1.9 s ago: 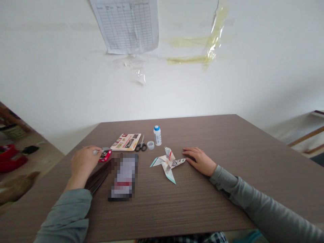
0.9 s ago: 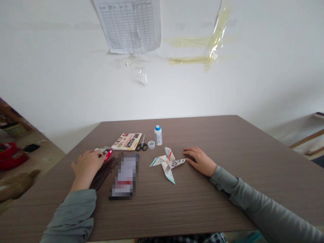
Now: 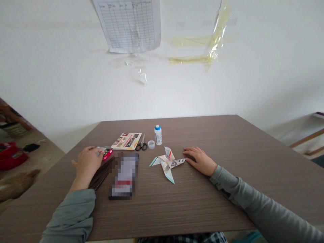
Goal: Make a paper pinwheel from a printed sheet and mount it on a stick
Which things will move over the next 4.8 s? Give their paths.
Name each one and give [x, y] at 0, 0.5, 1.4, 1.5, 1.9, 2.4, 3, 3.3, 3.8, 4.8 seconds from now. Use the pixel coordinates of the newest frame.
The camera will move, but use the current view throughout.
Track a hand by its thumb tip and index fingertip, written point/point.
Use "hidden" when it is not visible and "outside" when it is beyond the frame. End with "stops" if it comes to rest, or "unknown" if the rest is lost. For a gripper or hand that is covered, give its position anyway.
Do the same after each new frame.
small metal pin: hidden [109, 150] [168, 159] [169, 160] [170, 160] [172, 161] stops
left hand: [101, 151]/[104, 154] [107, 146]/[110, 150] [166, 158]/[167, 160] [167, 159]/[168, 161] [167, 160]/[169, 161] [167, 161]/[170, 164] [161, 156]/[166, 158] [160, 157]/[163, 157] [163, 158]/[164, 159] [166, 157]/[165, 154]
right hand: [185, 159]/[180, 156] [185, 159]/[181, 156] [169, 161]/[170, 162] [169, 161]/[169, 162] [170, 162]/[170, 163] [171, 160]/[171, 162] [173, 160]/[172, 162] stops

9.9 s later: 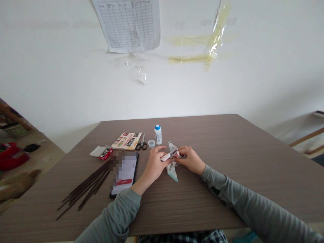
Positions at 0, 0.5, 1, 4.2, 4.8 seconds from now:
right hand: [170, 160]/[171, 159] [169, 160]/[172, 159] [169, 160]/[172, 160] [173, 158]/[174, 152] [178, 155]/[174, 151]

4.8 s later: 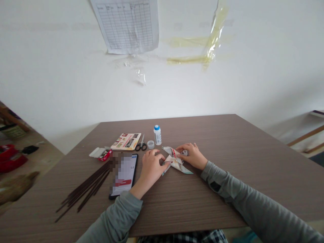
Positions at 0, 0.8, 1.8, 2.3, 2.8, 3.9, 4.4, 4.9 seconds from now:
thin brown stick: hidden hidden hidden hidden [105, 173] [151, 172] [152, 169] [153, 168]
left hand: [167, 162]/[165, 163] [166, 167]/[167, 163] [108, 166]/[111, 169] [106, 170]/[108, 175] [105, 168]/[106, 174] [157, 160]/[158, 164] [156, 163]/[158, 167] [155, 163]/[157, 163]
right hand: [177, 156]/[174, 151] [190, 150]/[182, 147] stops

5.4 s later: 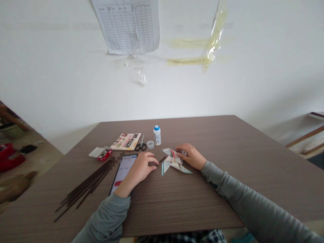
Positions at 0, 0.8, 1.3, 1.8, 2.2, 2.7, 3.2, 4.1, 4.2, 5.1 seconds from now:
printed paper pinwheel: [175, 160] [177, 161] [180, 163] [183, 164] [185, 165] [182, 164] [182, 163] [180, 164] [180, 163] [182, 161]
thin brown stick: [152, 168] [153, 168] [156, 169] [161, 169] [162, 166] [166, 165] stops
left hand: [154, 167]/[159, 166] [154, 167]/[161, 163] [156, 167]/[162, 166] [160, 168]/[162, 168] [160, 165]/[163, 169] [163, 164]/[165, 167] [163, 164]/[165, 167] [163, 165]/[165, 169] [163, 166]/[165, 170] [164, 165]/[166, 165]
right hand: [176, 154]/[173, 150] [176, 159]/[175, 153] [178, 161]/[178, 159] [182, 160]/[180, 161] [184, 160]/[179, 162] [183, 157]/[179, 158] [185, 157]/[177, 157] [180, 161]/[180, 162] [179, 161]/[180, 163] [180, 161]/[184, 162]

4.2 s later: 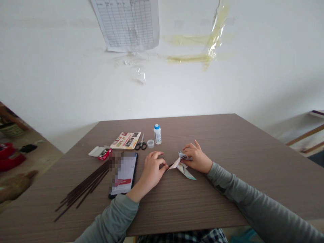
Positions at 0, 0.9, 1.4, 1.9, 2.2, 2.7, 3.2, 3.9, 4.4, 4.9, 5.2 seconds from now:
printed paper pinwheel: [181, 163] [183, 161] [187, 165] [185, 165] [185, 164] [183, 164] [183, 163] [181, 161] stops

